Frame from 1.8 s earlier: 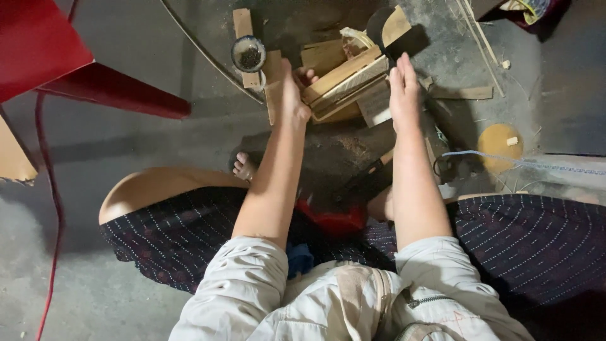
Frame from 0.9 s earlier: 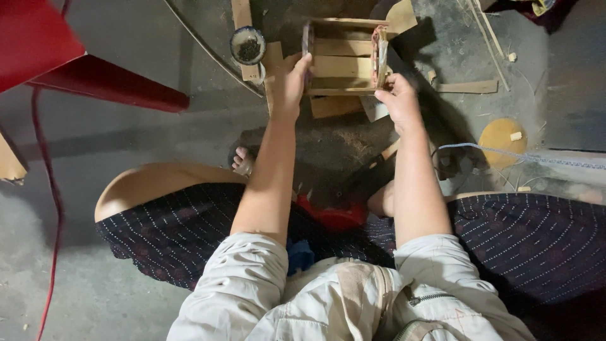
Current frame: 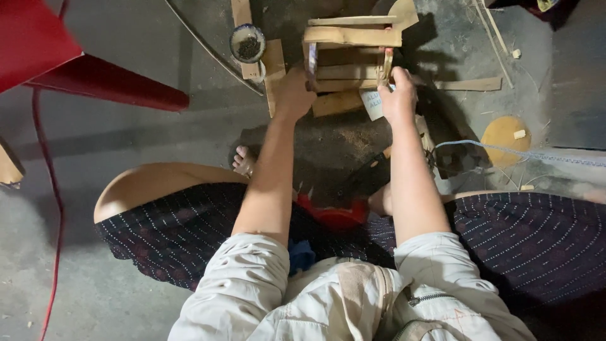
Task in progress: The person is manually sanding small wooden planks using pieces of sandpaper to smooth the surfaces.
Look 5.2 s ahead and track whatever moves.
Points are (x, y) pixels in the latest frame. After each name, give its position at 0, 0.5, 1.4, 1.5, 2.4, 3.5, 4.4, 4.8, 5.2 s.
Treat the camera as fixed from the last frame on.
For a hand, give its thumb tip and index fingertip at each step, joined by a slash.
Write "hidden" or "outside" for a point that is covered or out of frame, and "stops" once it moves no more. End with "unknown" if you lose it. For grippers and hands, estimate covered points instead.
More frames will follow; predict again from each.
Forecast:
small wooden slat basket with handle: (350, 53) (356, 56) (351, 51) (353, 53) (347, 45) (477, 9) (467, 44) (484, 36) (484, 36)
red sandpaper with printed white backing: (374, 103) (381, 100) (386, 110) (410, 94) (400, 104) stops
thin pale wooden plank: (400, 16) (400, 16) (400, 16) (400, 16) (400, 16) (400, 16) (400, 16) (388, 9) (375, 14)
dark curved machete: (428, 90) (428, 90) (428, 90) (428, 90) (428, 90) (428, 90) (428, 90) (419, 76) (431, 87)
left hand: (309, 93)/(314, 92) (314, 94)/(314, 103) (321, 77)/(317, 85) (323, 80)/(316, 88) (311, 71)/(308, 72) (300, 69)/(300, 71) (330, 58)/(328, 55) (361, 40)/(351, 42) (342, 44)/(341, 53)
right hand: (381, 86)/(387, 81) (390, 106)/(405, 91) (401, 114)/(408, 101) (428, 100)/(438, 83) (417, 97)/(425, 86) outside (502, 55)/(533, 53) (415, 82)/(427, 59) (430, 94)/(435, 82)

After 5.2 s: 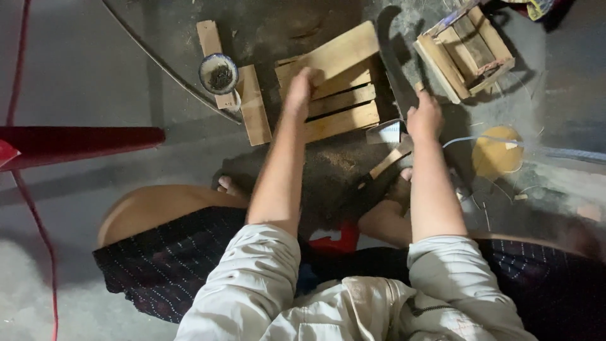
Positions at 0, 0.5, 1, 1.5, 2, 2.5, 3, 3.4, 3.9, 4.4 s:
red sandpaper with printed white backing: (383, 134) (383, 134) (396, 110) (296, 144) (301, 115) (300, 120) (302, 102) (314, 101) (308, 89) (306, 86)
thin pale wooden plank: (339, 53) (313, 104) (314, 130) (300, 142) (279, 154) (274, 142) (296, 127) (279, 128) (272, 132) (282, 117)
dark curved machete: (414, 104) (412, 102) (416, 120) stops
left hand: (313, 71)/(315, 78) (287, 111)/(284, 110) (298, 141)/(298, 138) (288, 128)/(286, 125) (286, 112)/(293, 109) (277, 112)/(277, 108) (280, 102)/(280, 98) (279, 103)/(281, 110) (286, 113)/(289, 114) (292, 108)/(290, 110)
right hand: (413, 110)/(418, 97) (411, 112)/(412, 99) (397, 111)/(392, 105) (296, 148)/(300, 123) (305, 127)/(302, 122) (296, 132)/(297, 125) (303, 121)/(296, 107) (312, 117)/(307, 103) (306, 109)/(300, 95) (308, 105)/(299, 89)

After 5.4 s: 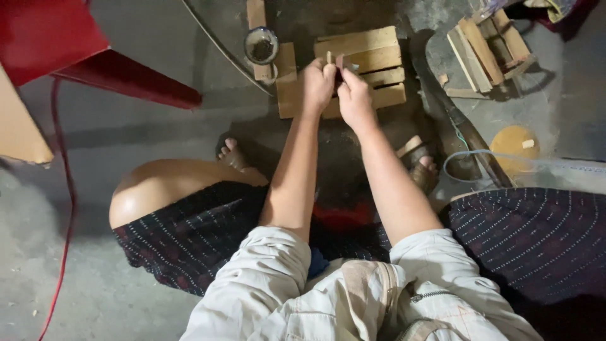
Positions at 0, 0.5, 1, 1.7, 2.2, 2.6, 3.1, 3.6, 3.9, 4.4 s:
red sandpaper with printed white backing: (346, 67) (349, 63) (356, 55) (376, 89) (370, 63) (360, 55) (351, 53) (339, 75) (353, 86) (342, 93)
thin pale wooden plank: (329, 64) (333, 63) (339, 62) (346, 73) (345, 76) (337, 69) (330, 69) (324, 76) (333, 78) (371, 97)
left hand: (333, 67)/(334, 75) (335, 66)/(335, 77) (338, 71)/(333, 78) (330, 74)/(334, 67) (331, 73)/(332, 71) (327, 70)/(321, 72) (325, 70)/(320, 71) (317, 51)/(328, 49) (314, 52)/(331, 49) (329, 67)/(328, 67)
right hand: (345, 85)/(339, 76) (351, 83)/(345, 67) (355, 70)/(349, 65) (376, 92)/(369, 96) (367, 77)/(367, 62) (352, 72)/(351, 59) (345, 72)/(348, 82) (337, 93)/(329, 80) (350, 101)/(345, 89) (343, 94)/(341, 89)

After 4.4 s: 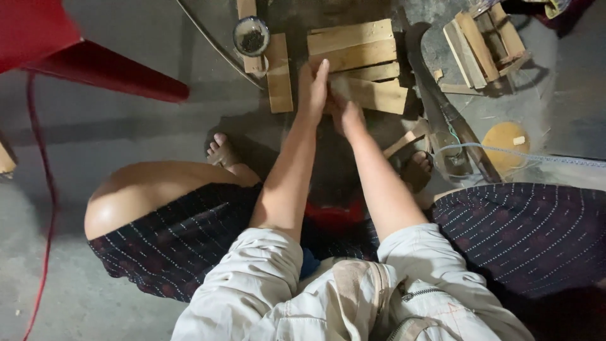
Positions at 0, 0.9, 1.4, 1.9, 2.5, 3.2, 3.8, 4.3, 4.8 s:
red sandpaper with printed white backing: (337, 90) (393, 75) (363, 65) (364, 84) (359, 61) (361, 93) (367, 86) hidden hidden
thin pale wooden plank: (367, 96) (360, 92) (338, 77) (351, 86) (355, 69) (360, 82) hidden hidden hidden
left hand: (324, 64)/(323, 63) (334, 75)/(318, 82) (325, 65)/(324, 55) (345, 57)/(343, 43) (351, 55)/(355, 42) (356, 54)/(353, 37) (365, 61)/(359, 40) (376, 69)/(373, 46) (365, 61)/(362, 39)
right hand: (338, 92)/(336, 87) (400, 84)/(406, 87) (364, 80)/(365, 93) (357, 100)/(354, 87) (357, 81)/(348, 66) (357, 99)/(357, 85) (363, 91)/(358, 80) (358, 97)/(357, 93) (360, 97)/(356, 85)

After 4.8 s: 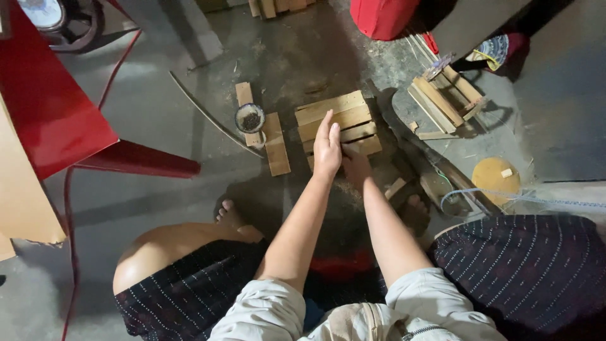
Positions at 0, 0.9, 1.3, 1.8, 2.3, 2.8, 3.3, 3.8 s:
red sandpaper with printed white backing: hidden (343, 145) (329, 139) (341, 133) (331, 123) (334, 126) (341, 129) (305, 129)
left hand: (334, 124)/(330, 108) (304, 121)/(301, 118) (299, 122)/(306, 138) (323, 129)/(321, 128) (314, 143)/(319, 135) (318, 146)/(322, 143) (311, 149)/(316, 144) (312, 149)/(320, 145)
right hand: (340, 152)/(335, 143) (338, 158)/(335, 149) (329, 154)/(322, 148) (334, 144)/(334, 148) (326, 138)/(322, 129) (327, 141)/(322, 129) (348, 127)/(349, 124) (319, 149)/(311, 130)

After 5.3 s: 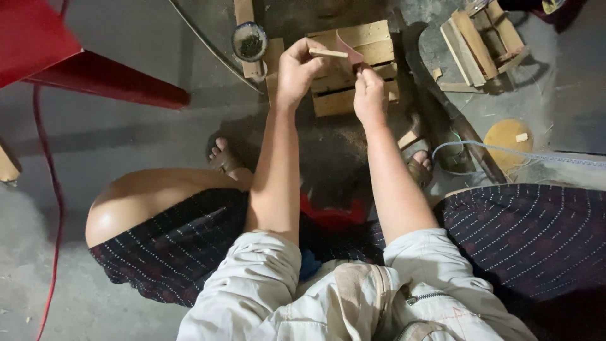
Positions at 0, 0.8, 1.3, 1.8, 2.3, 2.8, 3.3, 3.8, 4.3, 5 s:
red sandpaper with printed white backing: (349, 52) (320, 78) (309, 84) (313, 73) (333, 56) (345, 64) (377, 38) (341, 38) (409, 12) (354, 48)
thin pale wooden plank: (329, 57) (305, 91) (318, 91) (305, 93) (327, 81) (337, 80) (339, 60) (366, 11) (355, 44) (295, 38)
left hand: (325, 58)/(324, 56) (293, 66)/(295, 43) (278, 57)/(305, 55) (290, 53)/(305, 65) (328, 58)/(325, 48) (335, 62)/(326, 48) (304, 52)/(316, 42) (298, 30)/(325, 9) (305, 34)/(334, 28) (237, 56)/outside
right hand: (360, 77)/(363, 89) (328, 102)/(316, 81) (317, 104)/(305, 89) (321, 95)/(309, 83) (336, 86)/(334, 92) (342, 91)/(341, 99) (382, 63)/(384, 46) (341, 63)/(328, 51) (394, 45)/(411, 19) (355, 75)/(355, 78)

